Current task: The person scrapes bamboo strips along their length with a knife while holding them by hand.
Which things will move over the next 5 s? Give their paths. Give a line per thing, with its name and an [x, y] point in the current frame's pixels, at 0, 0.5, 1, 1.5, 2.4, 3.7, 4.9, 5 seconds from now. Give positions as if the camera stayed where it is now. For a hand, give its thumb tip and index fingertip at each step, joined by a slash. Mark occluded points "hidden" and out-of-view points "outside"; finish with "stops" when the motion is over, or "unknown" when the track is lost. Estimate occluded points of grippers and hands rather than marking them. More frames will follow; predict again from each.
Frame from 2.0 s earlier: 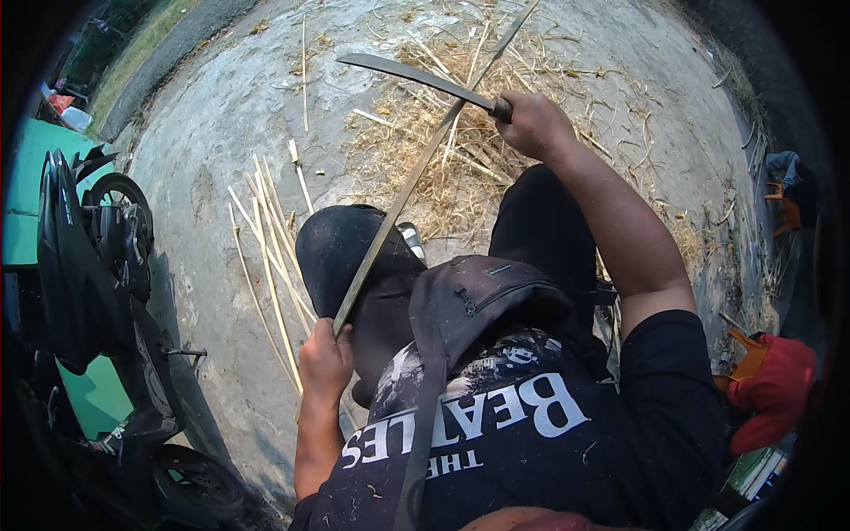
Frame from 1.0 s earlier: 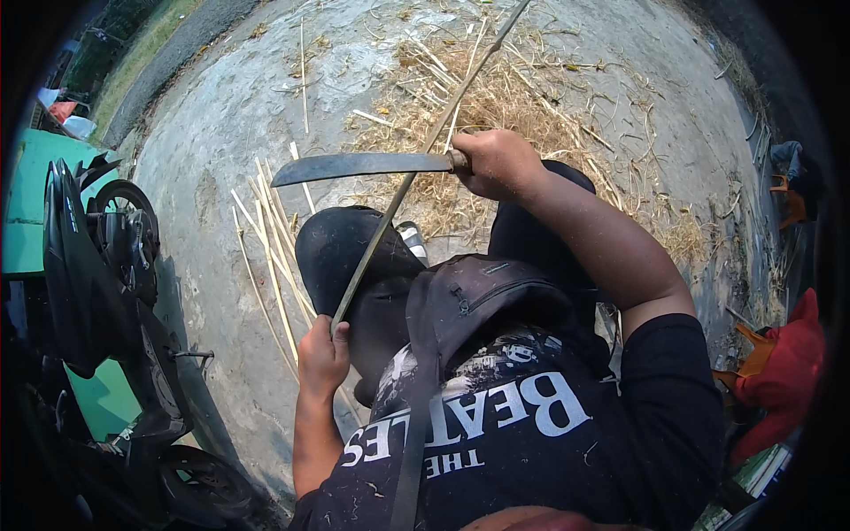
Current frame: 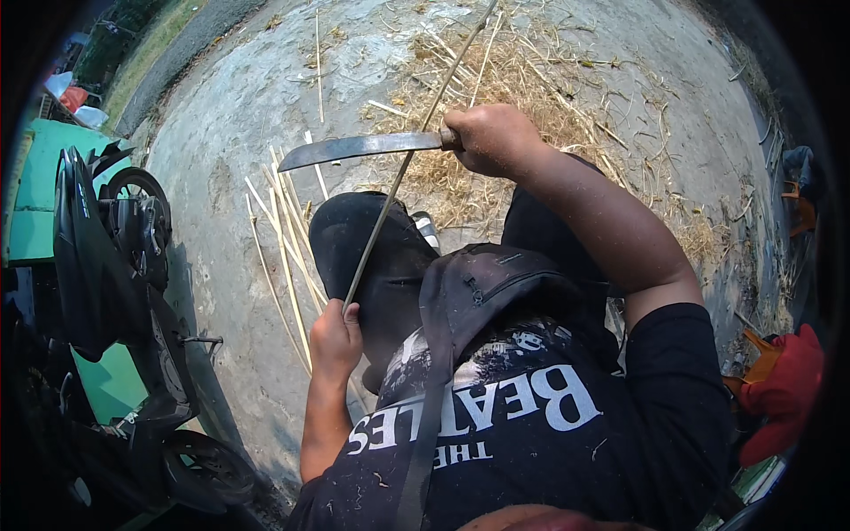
long knife with wooden handle: [372, 143] [379, 169] [381, 120] [385, 141] [381, 102] [370, 91] [506, 21] [505, 19]
long bamboo strip: [408, 159] [412, 171] [404, 155] [402, 158] [414, 153] [391, 139] [412, 85] [414, 87]
right hand: [456, 141]/[462, 137] [455, 145]/[468, 138] [468, 124]/[473, 114] [470, 137]/[474, 128] [468, 124]/[473, 116] [455, 98]/[461, 94] [543, 85]/[547, 77] [541, 91]/[548, 83]

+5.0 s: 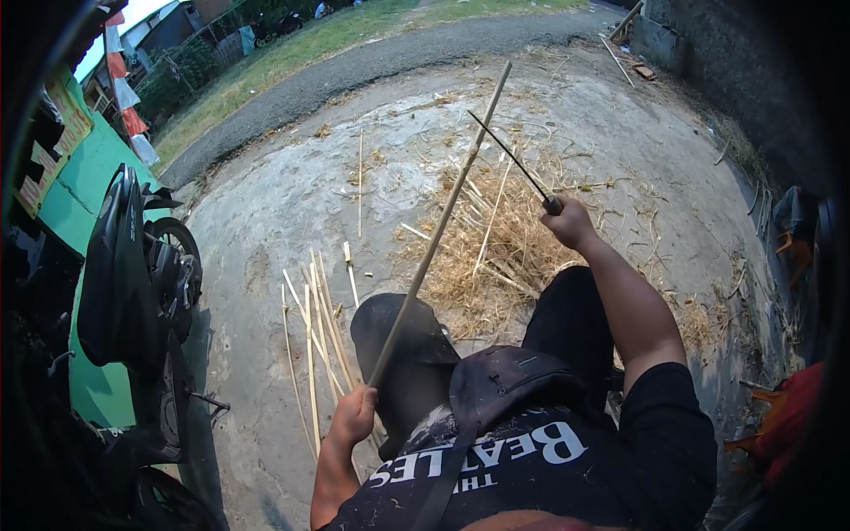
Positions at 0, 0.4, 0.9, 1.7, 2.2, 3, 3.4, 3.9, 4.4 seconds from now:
long knife with wooden handle: [515, 159] [446, 178] [442, 216] [431, 253] [408, 280] [405, 289] [401, 270] [408, 278] [420, 225]
long bamboo strip: [446, 215] [436, 221] [425, 242] [458, 268] [439, 272] [434, 273] [434, 270] [432, 273] [425, 266]
left hand: [374, 389]/[374, 401] [377, 388]/[376, 399] [377, 406]/[353, 405] [387, 392]/[374, 390] [398, 381]/[374, 391] [393, 382]/[370, 391] [390, 383]/[369, 392] [391, 384]/[370, 392] [387, 376]/[368, 388]
right hand: [541, 218]/[547, 211] [490, 223]/[495, 218] [492, 246]/[495, 242] [492, 256]/[490, 251] [471, 265]/[480, 261] [468, 264]/[475, 261] [465, 264]/[469, 260] [469, 268]/[471, 263] [477, 248]/[475, 243]

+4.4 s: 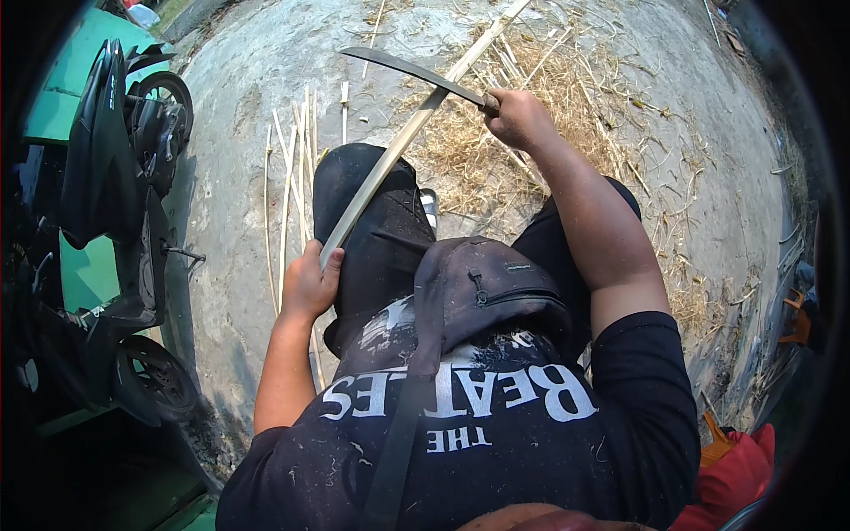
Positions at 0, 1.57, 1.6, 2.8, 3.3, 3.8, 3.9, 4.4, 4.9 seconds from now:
long knife with wooden handle: [422, 73] [373, 145] [374, 155] [374, 158] [407, 105] [411, 80] [391, 106] [395, 109] [442, 51]
long bamboo strip: [416, 122] [408, 132] [407, 134] [415, 144] [409, 148] [415, 138] [413, 141] [409, 147] [420, 136]
left hand: [342, 248]/[323, 256] [335, 282]/[326, 294] [334, 282]/[326, 295] [337, 292]/[329, 294] [344, 287]/[330, 295] [342, 282]/[329, 290] [342, 286]/[330, 294] [344, 284]/[335, 291] [341, 284]/[336, 290]
right hand: [488, 115]/[488, 109] [468, 139]/[468, 133] [463, 143]/[462, 136] [460, 138]/[465, 133] [482, 126]/[488, 123] [481, 114]/[485, 110] [473, 129]/[476, 125] [478, 126]/[480, 123] [492, 97]/[500, 100]

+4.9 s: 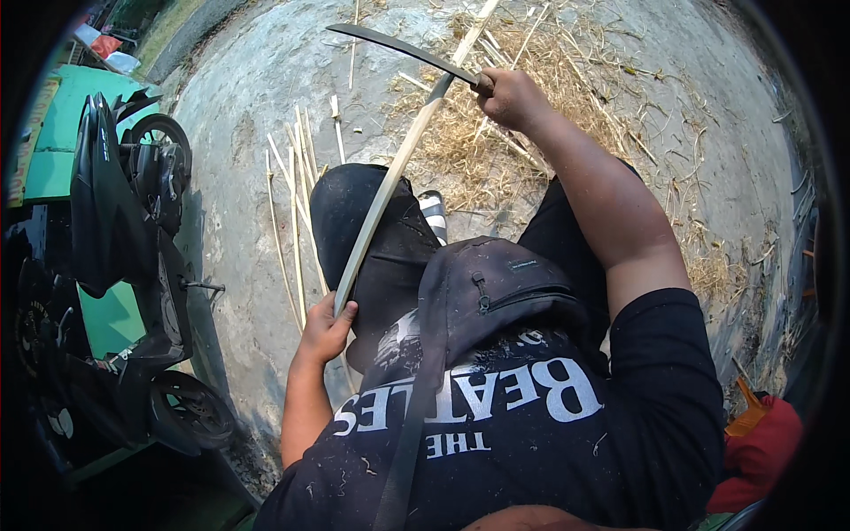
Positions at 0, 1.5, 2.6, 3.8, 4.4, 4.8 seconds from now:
long knife with wooden handle: [414, 52] [414, 56] [393, 147] [429, 15] [416, 51] [391, 114]
long bamboo strip: [409, 142] [411, 138] [412, 142] [391, 139] [390, 151] [402, 156]
left hand: [354, 301]/[352, 306] [354, 302]/[356, 305] [349, 305]/[350, 310] [342, 314]/[331, 327] [347, 320]/[347, 325] [345, 320]/[340, 330]
right hand: [475, 90]/[483, 91] [480, 89]/[486, 89] [473, 107]/[476, 100] [493, 75]/[493, 68] [488, 84]/[493, 79] [476, 114]/[477, 110]

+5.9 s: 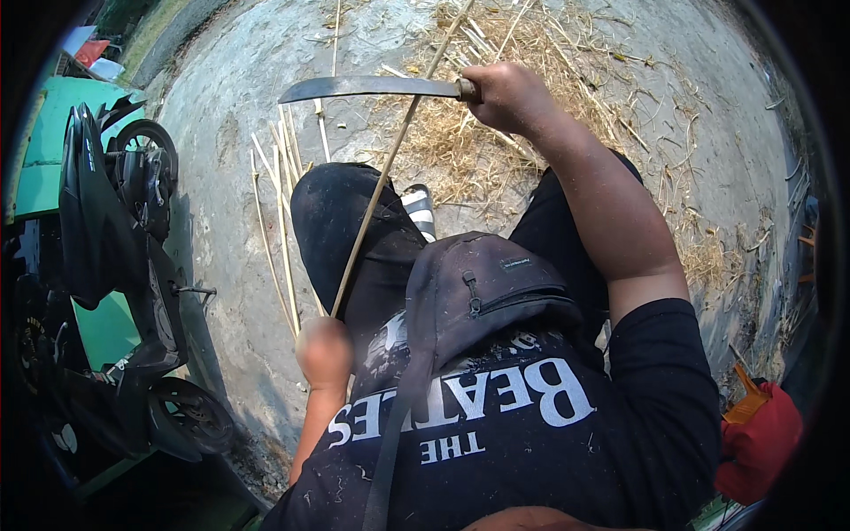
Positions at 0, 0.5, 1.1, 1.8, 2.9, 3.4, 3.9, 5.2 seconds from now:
long knife with wooden handle: [380, 85] [367, 129] [425, 29] [416, 18] [402, 55] [445, 15] [390, 58] [355, 134]
long bamboo strip: [394, 147] [394, 156] [390, 149] [385, 143] [404, 137] [374, 141] [370, 150] [381, 157]
left hand: [338, 322]/[332, 324] [336, 321]/[332, 323] [337, 316]/[330, 320] [341, 316]/[336, 324] [323, 322]/[320, 327] [314, 319]/[307, 319] [314, 317]/[305, 315] [315, 312]/[305, 311]
right hand: [472, 97]/[475, 91] [455, 109]/[460, 104] [485, 55]/[490, 62] [480, 67]/[484, 69] [491, 80]/[490, 74] [494, 68]/[496, 66] [470, 97]/[461, 91] [443, 125]/[443, 119]

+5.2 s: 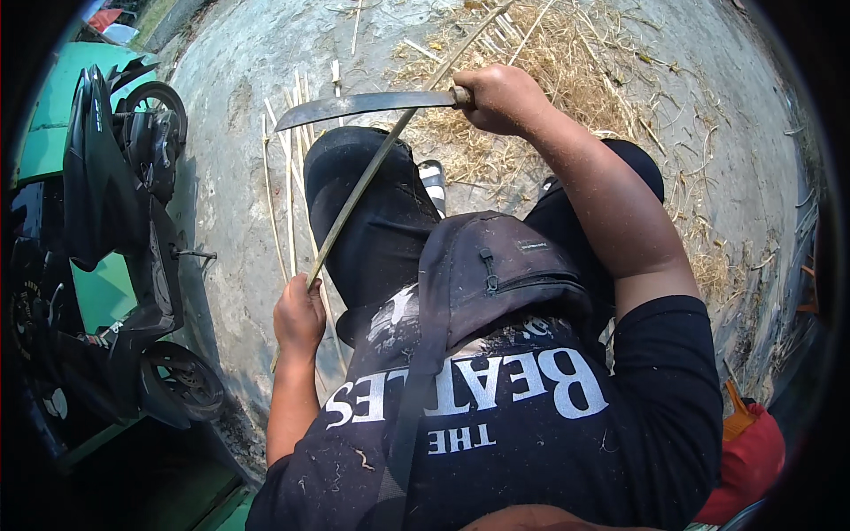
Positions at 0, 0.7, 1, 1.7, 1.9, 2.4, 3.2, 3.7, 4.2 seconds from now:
long knife with wooden handle: [375, 101] [387, 61] [424, 11] [451, 12] [442, 9] [444, 20] outside [578, 3] outside
long bamboo strip: [398, 127] [405, 114] [411, 103] [408, 97] [403, 90] [414, 78] [405, 89] [431, 111] [441, 104]
left hand: [317, 280]/[307, 278] [309, 281]/[299, 278] [310, 276]/[303, 277] [301, 278]/[298, 282] [301, 288]/[297, 293] [301, 292]/[302, 296] [300, 310]/[299, 314] [301, 312]/[299, 309] [323, 305]/[306, 288]
right hand: [465, 100]/[466, 94] [484, 83]/[484, 77] [499, 64]/[497, 58] [528, 60]/[521, 53] [522, 65]/[512, 56] [528, 67]/[519, 60] [528, 17]/[528, 19] [543, 14]/[535, 16] [539, 11]/[526, 9]

